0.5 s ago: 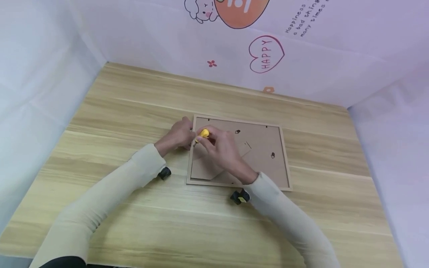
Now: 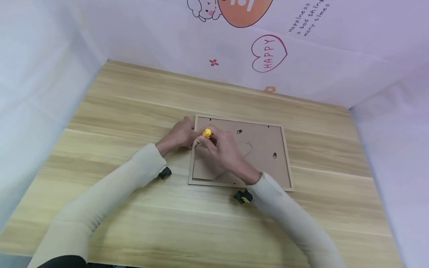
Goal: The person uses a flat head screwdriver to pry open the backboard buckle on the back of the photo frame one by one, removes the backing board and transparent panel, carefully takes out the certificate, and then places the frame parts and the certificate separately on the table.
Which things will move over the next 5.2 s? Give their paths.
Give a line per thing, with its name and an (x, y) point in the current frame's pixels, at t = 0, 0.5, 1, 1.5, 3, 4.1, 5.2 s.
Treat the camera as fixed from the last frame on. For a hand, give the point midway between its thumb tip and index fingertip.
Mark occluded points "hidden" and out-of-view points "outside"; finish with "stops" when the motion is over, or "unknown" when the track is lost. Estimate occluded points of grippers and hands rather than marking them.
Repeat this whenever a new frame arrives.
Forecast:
wooden photo frame: (241, 151) (241, 151) (241, 151) (241, 151) (241, 151) (240, 153) (232, 153)
yellow-handled flat head screwdriver: (204, 136) (215, 139) (217, 140) (215, 140) (208, 138) (219, 150) (233, 146)
left hand: (200, 131) (199, 130) (199, 129) (200, 130) (200, 130) (207, 117) (188, 124)
right hand: (202, 138) (219, 138) (222, 139) (219, 139) (207, 138) (228, 152) (241, 149)

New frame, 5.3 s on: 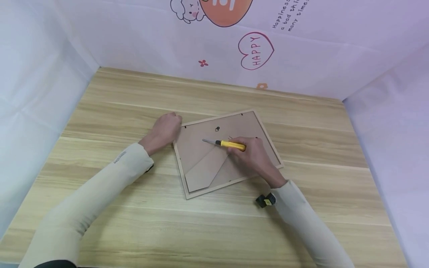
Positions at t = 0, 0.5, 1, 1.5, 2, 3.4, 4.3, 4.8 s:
wooden photo frame: (224, 151) (221, 149) (223, 146) stops
yellow-handled flat head screwdriver: (225, 144) (224, 143) (222, 143) (220, 142) (218, 144) (215, 154) stops
left hand: (178, 126) (171, 130) (171, 137) (170, 144) (171, 150) (181, 165) (197, 128) (196, 128)
right hand: (233, 147) (232, 146) (230, 144) (228, 145) (227, 145) (225, 156) stops

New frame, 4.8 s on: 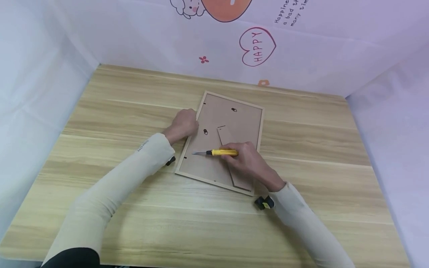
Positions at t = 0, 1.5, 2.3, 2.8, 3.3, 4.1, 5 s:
wooden photo frame: (223, 141) (217, 134) stops
yellow-handled flat head screwdriver: (216, 153) (207, 160) (201, 158) (191, 156) (178, 155) (197, 158) (225, 128)
left hand: (196, 126) (185, 119) stops
right hand: (225, 154) (217, 162) (208, 159) (196, 158) (178, 157) (203, 161) (232, 130)

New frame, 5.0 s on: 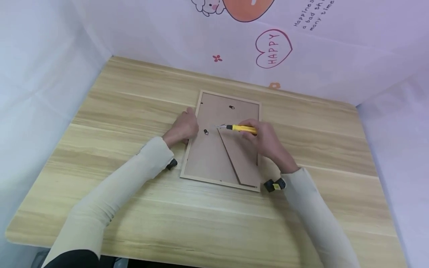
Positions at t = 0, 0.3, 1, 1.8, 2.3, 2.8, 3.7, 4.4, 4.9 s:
yellow-handled flat head screwdriver: (237, 128) (234, 120) (226, 106) (223, 105) (223, 104) (221, 103) (216, 96) (206, 94) (203, 92)
right hand: (243, 130) (242, 121) (236, 108) (232, 106) (232, 105) (231, 103) (222, 96) (208, 94) (204, 92)

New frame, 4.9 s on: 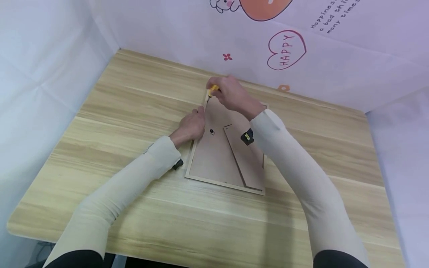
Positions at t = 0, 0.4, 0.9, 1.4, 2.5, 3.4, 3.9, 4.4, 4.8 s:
yellow-handled flat head screwdriver: (212, 91) (221, 95) (227, 108) (228, 112) (283, 133) (321, 159) (336, 169) (346, 172) (346, 173)
right hand: (213, 91) (226, 94) (236, 110) (236, 115) (288, 139) (324, 164) (338, 174) (349, 178) (348, 178)

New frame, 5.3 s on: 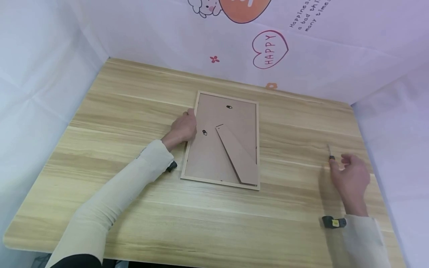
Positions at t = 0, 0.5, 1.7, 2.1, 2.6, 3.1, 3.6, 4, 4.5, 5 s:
wooden photo frame: (224, 137) (224, 137) (225, 138) (226, 138) (225, 138) (225, 141) (224, 144) (224, 146) stops
left hand: (195, 122) (195, 122) (192, 158) (189, 160) (187, 158) (184, 150) (178, 142) (178, 135) (178, 127) (182, 120)
right hand: (341, 158) (272, 156) (263, 119) (259, 107) (256, 104) (268, 114) (276, 127) (281, 139) (280, 152) (280, 169)

